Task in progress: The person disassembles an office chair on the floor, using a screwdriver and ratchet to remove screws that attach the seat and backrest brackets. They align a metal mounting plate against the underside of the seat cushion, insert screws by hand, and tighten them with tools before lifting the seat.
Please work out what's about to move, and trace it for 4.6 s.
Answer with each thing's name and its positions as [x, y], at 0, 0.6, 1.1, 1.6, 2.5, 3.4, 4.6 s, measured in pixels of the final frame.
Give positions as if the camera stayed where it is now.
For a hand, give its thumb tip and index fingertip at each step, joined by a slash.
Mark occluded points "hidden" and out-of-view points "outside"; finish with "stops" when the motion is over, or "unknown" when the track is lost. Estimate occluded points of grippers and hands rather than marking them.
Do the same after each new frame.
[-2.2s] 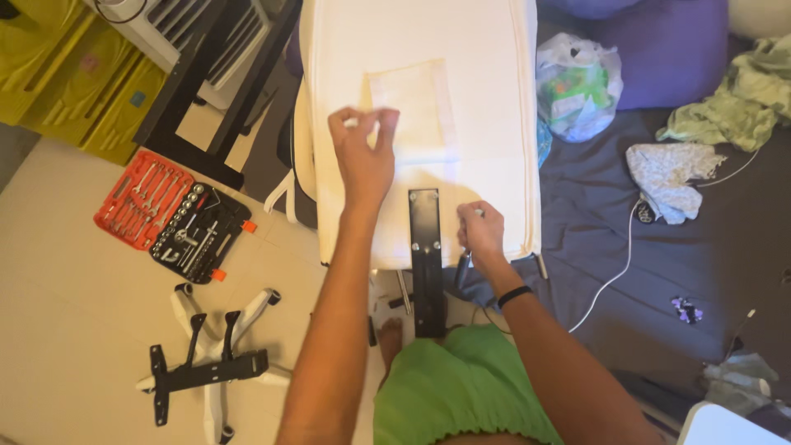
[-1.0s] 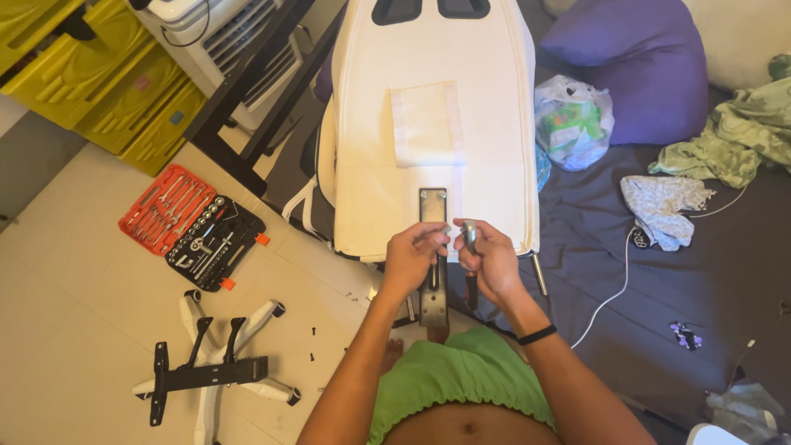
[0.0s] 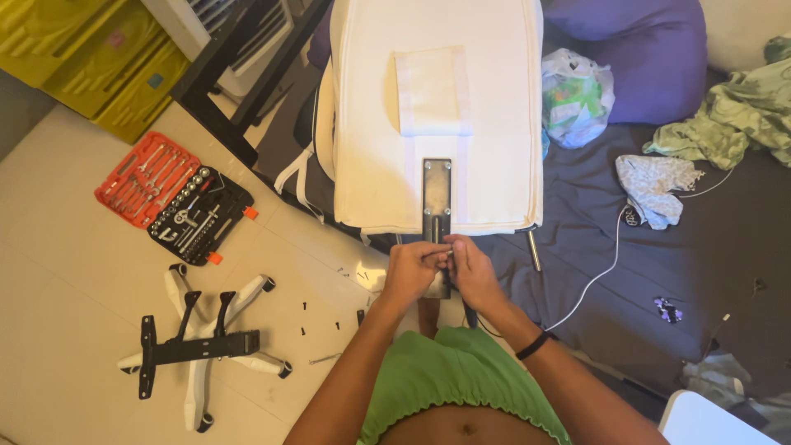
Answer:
ratchet wrench with red and black handle: [463, 294] [465, 217] [458, 214] [455, 249] [487, 181] [489, 183] hidden
small metal socket bit: [447, 252] [452, 213] [452, 215] hidden hidden hidden hidden
left hand: [443, 250]/[448, 243] [410, 232]/[411, 225] [443, 235]/[438, 246] [442, 240]/[442, 248] [439, 237]/[448, 244] [442, 238]/[449, 244] [440, 239]/[443, 248]
right hand: [458, 240]/[446, 241] [457, 216]/[461, 207] [457, 220]/[456, 207] [439, 206]/[453, 196] [453, 220]/[439, 211] [454, 219]/[438, 208] [440, 207]/[456, 203]

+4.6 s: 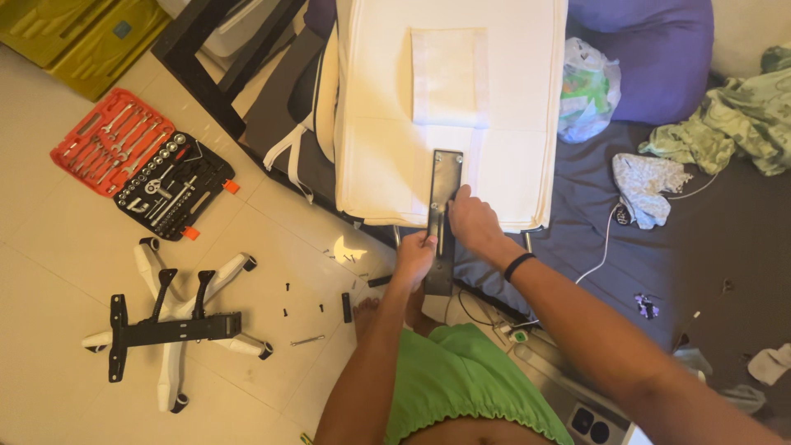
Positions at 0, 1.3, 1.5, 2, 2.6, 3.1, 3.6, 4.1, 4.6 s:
ratchet wrench with red and black handle: hidden [469, 192] [446, 199] [446, 196] [486, 177] [478, 159] [450, 246] [465, 191] [446, 240]
left hand: [439, 230]/[441, 239] [443, 217]/[440, 230] [445, 216]/[442, 229] [449, 220]/[447, 235] [449, 222]/[446, 235] [450, 226]/[447, 234] [447, 226]/[451, 226] stops
right hand: [444, 198]/[460, 195] [447, 200]/[453, 184] [436, 203]/[433, 188] [442, 199]/[440, 186] [432, 205]/[428, 193] [436, 216]/[421, 197] [413, 195]/[441, 184] [449, 200]/[441, 187] [423, 227]/[443, 212]

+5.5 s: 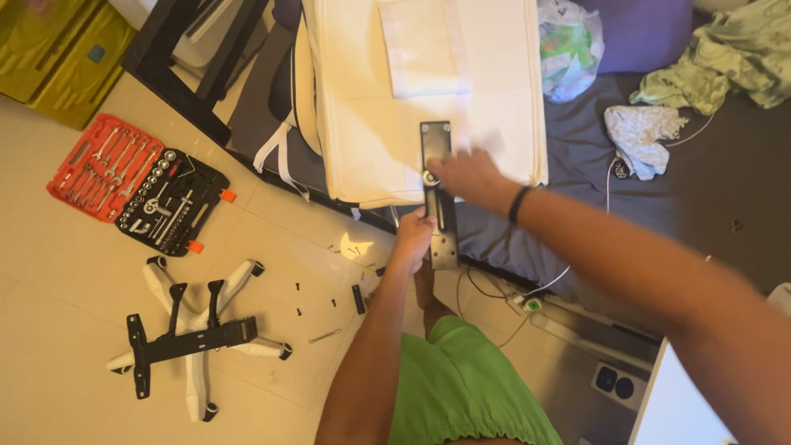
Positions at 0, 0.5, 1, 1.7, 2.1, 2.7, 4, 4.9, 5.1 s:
ratchet wrench with red and black handle: [445, 171] [429, 189] [434, 117] [454, 162] [466, 161] [436, 128] [420, 74] [435, 86] [439, 77]
left hand: [439, 209]/[446, 200] [443, 211]/[449, 205] [443, 212]/[449, 208] [446, 211]/[451, 207] [444, 210]/[438, 199] [443, 212]/[441, 204] [447, 217]/[444, 209] [444, 219]/[445, 208] [442, 221]/[438, 216]
right hand: [437, 178]/[433, 165] [431, 197]/[447, 194] [428, 167]/[428, 166] [443, 186]/[451, 171] [427, 183]/[435, 181] [450, 137]/[459, 125] [446, 133]/[428, 119] [437, 135]/[436, 133] [435, 135]/[438, 136]

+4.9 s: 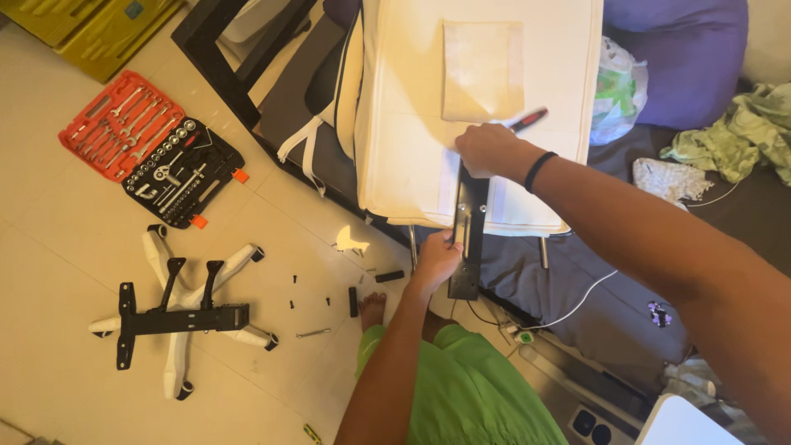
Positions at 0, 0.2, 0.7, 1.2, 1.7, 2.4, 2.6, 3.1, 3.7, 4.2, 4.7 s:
ratchet wrench with red and black handle: [514, 129] [512, 121] [511, 121] [558, 181] [592, 225] [565, 264] [564, 257] [564, 257] [564, 257] [564, 257] hidden
left hand: [461, 242]/[463, 231] [457, 244]/[454, 237] [455, 250]/[455, 248] [448, 237]/[448, 233] [427, 242]/[425, 243] [509, 250]/[497, 232] [518, 257]/[503, 235] [545, 172]/[529, 133] [367, 95]/[332, 105] [315, 88]/[301, 114] [340, 74]/[333, 86]
right hand: [471, 158]/[470, 156] [469, 159]/[471, 159] [461, 171]/[470, 167] unknown

